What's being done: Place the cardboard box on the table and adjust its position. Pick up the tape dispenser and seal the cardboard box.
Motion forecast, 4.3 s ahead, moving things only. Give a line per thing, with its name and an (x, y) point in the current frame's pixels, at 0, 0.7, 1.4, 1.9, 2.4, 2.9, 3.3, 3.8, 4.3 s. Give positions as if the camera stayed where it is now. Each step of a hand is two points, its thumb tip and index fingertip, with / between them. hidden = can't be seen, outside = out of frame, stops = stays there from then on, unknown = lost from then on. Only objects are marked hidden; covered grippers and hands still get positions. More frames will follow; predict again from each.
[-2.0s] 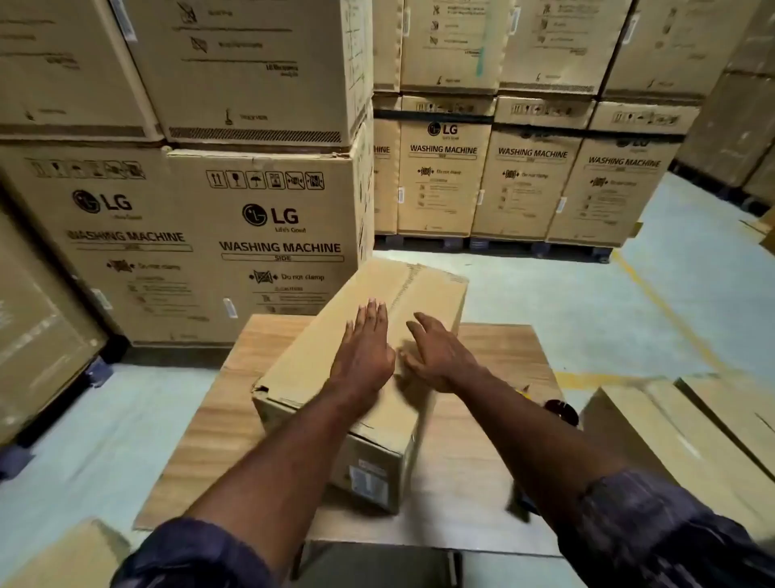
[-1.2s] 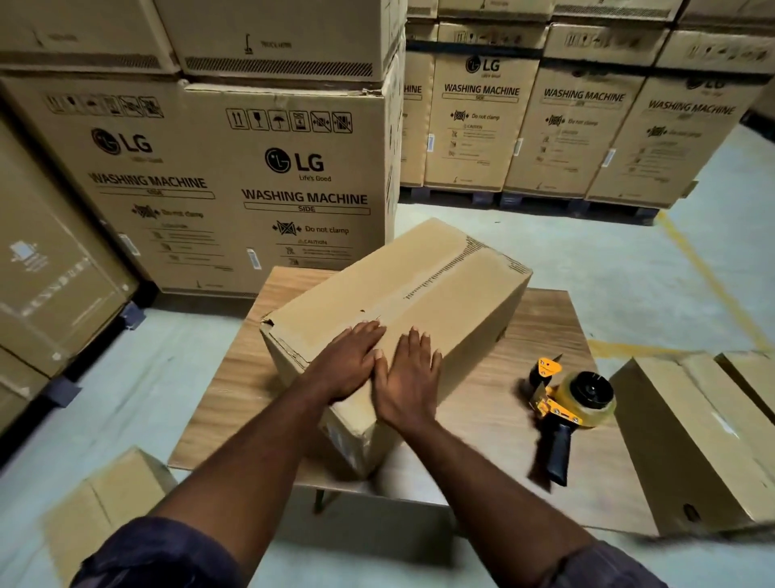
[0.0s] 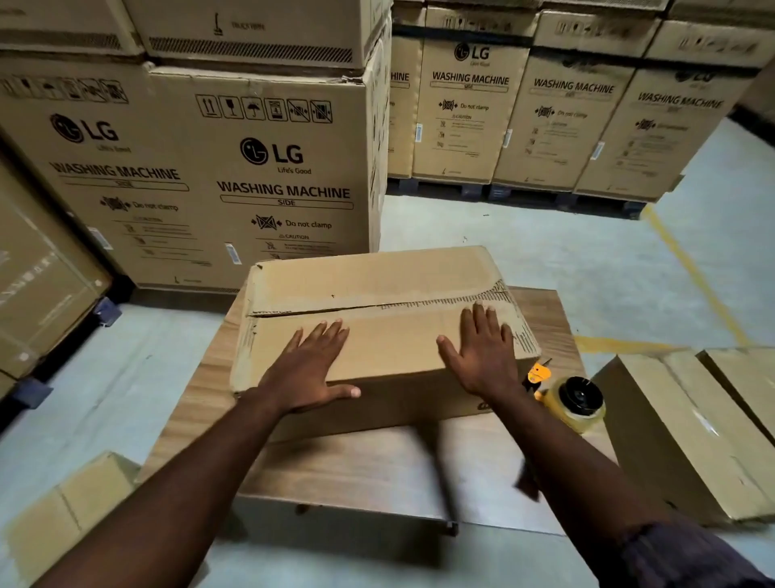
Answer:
orange and black tape dispenser: (559, 404) (559, 404) (559, 404) (550, 409) (602, 359) (570, 299) (446, 262) (325, 264) (300, 265)
left hand: (360, 390)/(346, 325) (381, 392)/(369, 321) (558, 408)/(580, 375) (551, 467)/(550, 455) (573, 373)/(591, 388) (486, 292)/(522, 320) (389, 291)/(400, 291) (278, 290)/(280, 294) (234, 286)/(238, 292)
right hand: (444, 336)/(470, 313) (437, 351)/(473, 326) (558, 406)/(555, 420) (528, 452)/(524, 456) (590, 412)/(593, 413) (559, 349)/(572, 357) (458, 312)/(458, 308) (346, 290)/(353, 286) (325, 281)/(335, 273)

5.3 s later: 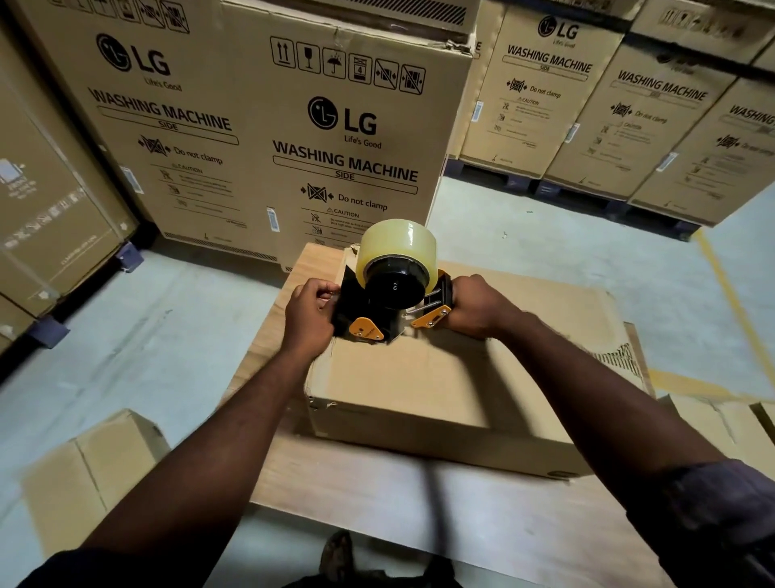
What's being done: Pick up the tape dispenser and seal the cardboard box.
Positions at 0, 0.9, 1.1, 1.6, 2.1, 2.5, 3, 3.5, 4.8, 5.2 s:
orange and black tape dispenser: (391, 291) (520, 310) (519, 307) (597, 323) (606, 326) (646, 331) (696, 343) (694, 345) (658, 376) (653, 401)
left hand: (336, 301)/(335, 289) (403, 340)/(404, 306) (459, 348)/(441, 327) (472, 352)/(463, 316) (549, 369)/(536, 333) (590, 374)/(572, 354) (611, 384)/(590, 341) (643, 389)/(631, 343) (638, 387)/(624, 346) (638, 388)/(624, 347)
right hand: (428, 321)/(447, 318) (548, 340)/(566, 337) (547, 343)/(566, 340) (624, 355)/(643, 355) (642, 357)/(652, 359) (674, 366)/(685, 371) (718, 379)/(745, 388) (709, 382)/(713, 390) (705, 418)/(723, 419) (648, 440)/(653, 446)

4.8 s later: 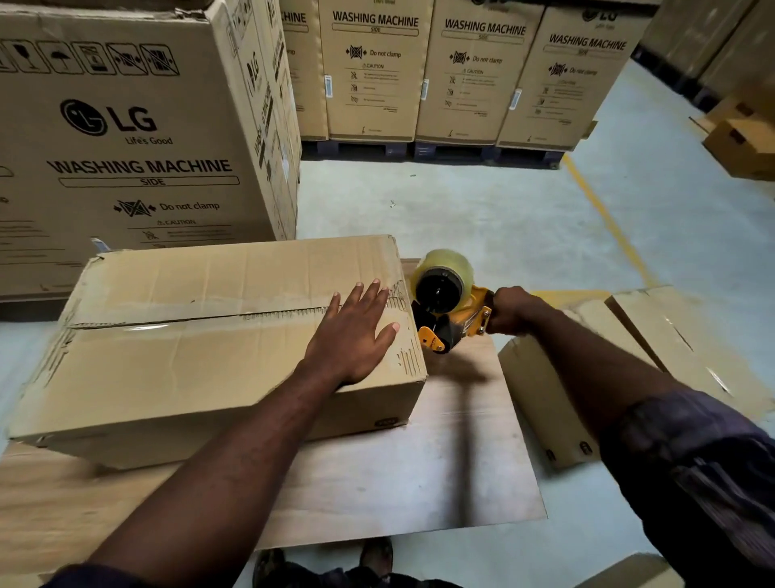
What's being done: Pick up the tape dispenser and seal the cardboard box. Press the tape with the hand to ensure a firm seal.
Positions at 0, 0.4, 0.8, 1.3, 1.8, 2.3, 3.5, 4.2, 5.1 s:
long brown cardboard box: (228, 346) (228, 346) (228, 346) (228, 346) (228, 346) (228, 346) (220, 345) (212, 350) (210, 348)
orange and black tape dispenser: (446, 303) (447, 327) (464, 348) (463, 355) stops
left hand: (394, 322)/(385, 285) (393, 322)/(384, 285) (393, 322)/(384, 285) (394, 323)/(385, 285) (393, 323)/(383, 284) (380, 334)/(381, 291) (231, 341)/(234, 300) (140, 352)/(153, 309) (72, 354)/(64, 316)
right hand: (489, 329)/(500, 326) (450, 365)/(454, 369) (459, 379)/(468, 379) (439, 316)/(443, 331) (403, 295)/(402, 326) (358, 290)/(363, 267) (224, 313)/(257, 312) (121, 338)/(159, 310) (101, 333)/(124, 325)

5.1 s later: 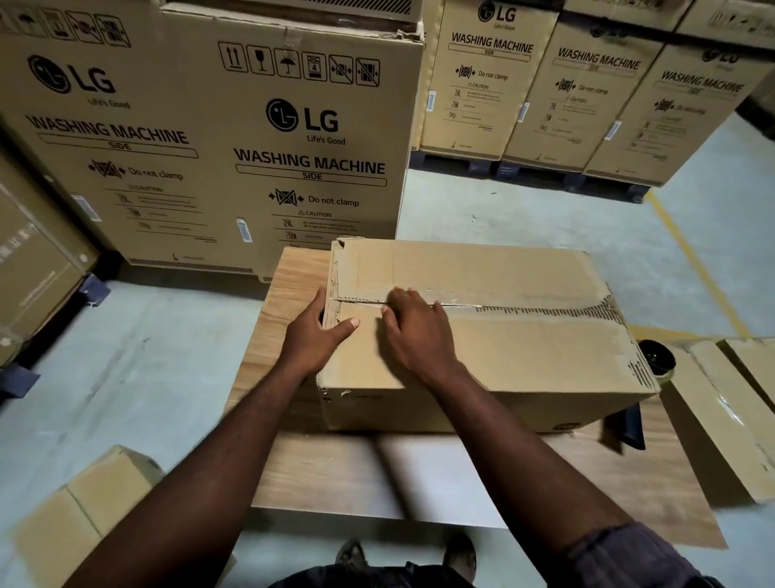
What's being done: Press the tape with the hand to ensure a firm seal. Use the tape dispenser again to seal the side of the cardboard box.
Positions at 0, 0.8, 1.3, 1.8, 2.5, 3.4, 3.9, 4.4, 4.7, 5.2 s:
long brown cardboard box: (478, 333) (485, 333) (456, 316) (416, 283) (487, 313) (512, 330) (510, 336) stops
orange and black tape dispenser: (638, 382) (638, 382) (638, 382) (638, 382) (638, 382) (638, 382) (638, 382) (638, 382) (634, 369) (653, 353)
left hand: (358, 321)/(331, 288) (353, 261)/(333, 257) (336, 264)/(326, 241) (342, 323)/(325, 296) (460, 401)/(439, 364) (564, 429)/(528, 369) (534, 386)/(529, 367) (689, 434)/(698, 394) (647, 435)/(626, 408) (641, 378)/(660, 391)
right hand: (386, 307)/(390, 303) (306, 336)/(362, 291) (314, 362)/(345, 297) (401, 359)/(405, 301) (503, 410)/(509, 345) (574, 444)/(580, 369) (603, 405)/(578, 370) (654, 389)/(649, 384) (623, 409)/(627, 417) (645, 386)/(640, 403)

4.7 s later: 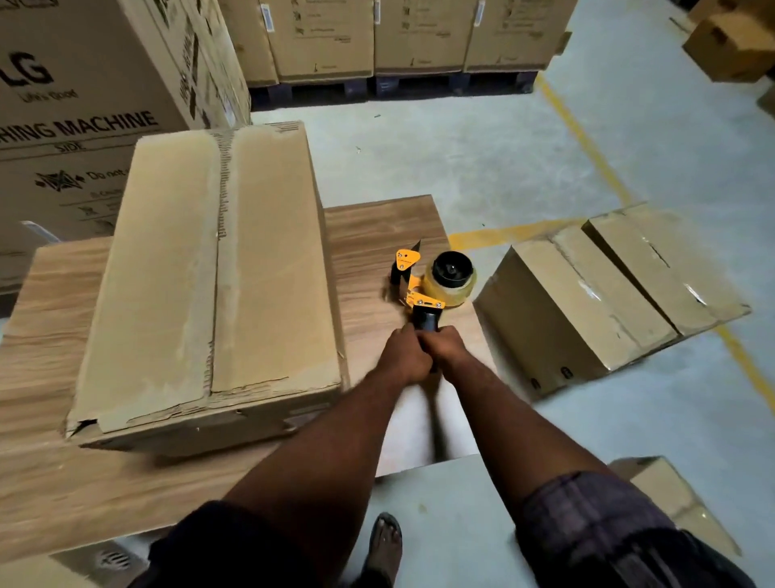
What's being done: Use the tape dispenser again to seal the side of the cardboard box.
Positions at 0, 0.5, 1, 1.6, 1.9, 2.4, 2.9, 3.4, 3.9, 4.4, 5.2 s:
orange and black tape dispenser: (431, 289) (432, 269) (399, 270) (283, 293) (217, 313) (180, 358) (194, 359) (170, 372) (206, 362) (282, 346) (382, 354)
left hand: (426, 360)/(415, 335) (404, 304)/(421, 314) (329, 319)/(348, 326) (164, 358)/(176, 363) (132, 394)/(128, 398) (22, 434)/(45, 436) (84, 424)/(100, 445) (69, 414)/(72, 419) (96, 411)/(82, 398) (223, 463)/(205, 433) (314, 444)/(302, 378)
right hand: (411, 338)/(419, 343) (408, 312)/(418, 328) (409, 328)/(400, 330) (289, 363)/(289, 364) (224, 385)/(233, 386) (226, 385)/(242, 377) (233, 383)/(255, 370) (225, 395)/(237, 396) (255, 404)/(290, 399) (325, 391)/(342, 397) (416, 388)/(441, 394)

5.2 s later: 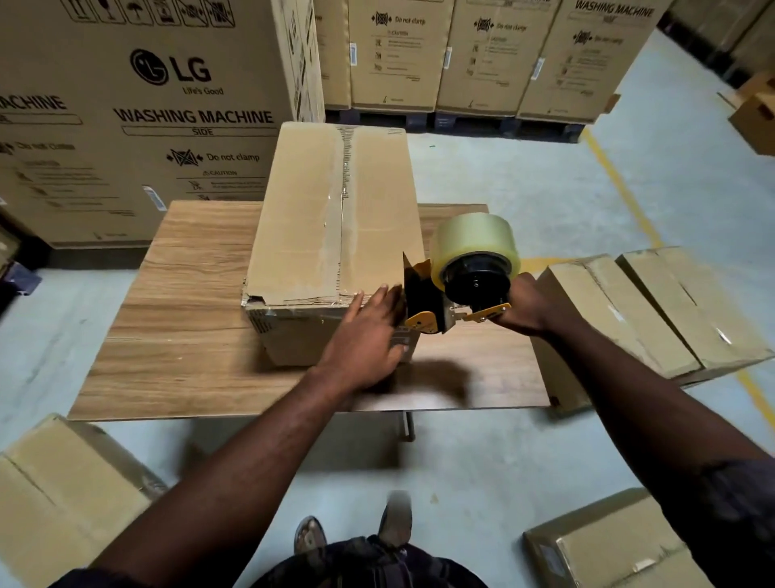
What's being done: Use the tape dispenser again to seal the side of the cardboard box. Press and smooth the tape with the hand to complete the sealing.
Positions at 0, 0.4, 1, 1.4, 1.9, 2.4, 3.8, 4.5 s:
orange and black tape dispenser: (463, 281) (509, 289) (468, 312) (495, 326) (494, 321) stops
left hand: (405, 338)/(400, 291) (401, 338)/(402, 288) (401, 334)/(401, 289) (406, 324)/(402, 290) (400, 327)/(400, 290) (400, 334)/(399, 292) (394, 314)/(399, 294) (372, 325)/(386, 293)
right hand: (485, 307)/(504, 311) (529, 319)/(535, 323) (496, 331)/(511, 341) (489, 365)/(488, 368) (474, 340)/(474, 352) (425, 297)/(422, 287) (422, 310)/(420, 284) (415, 314)/(406, 293)

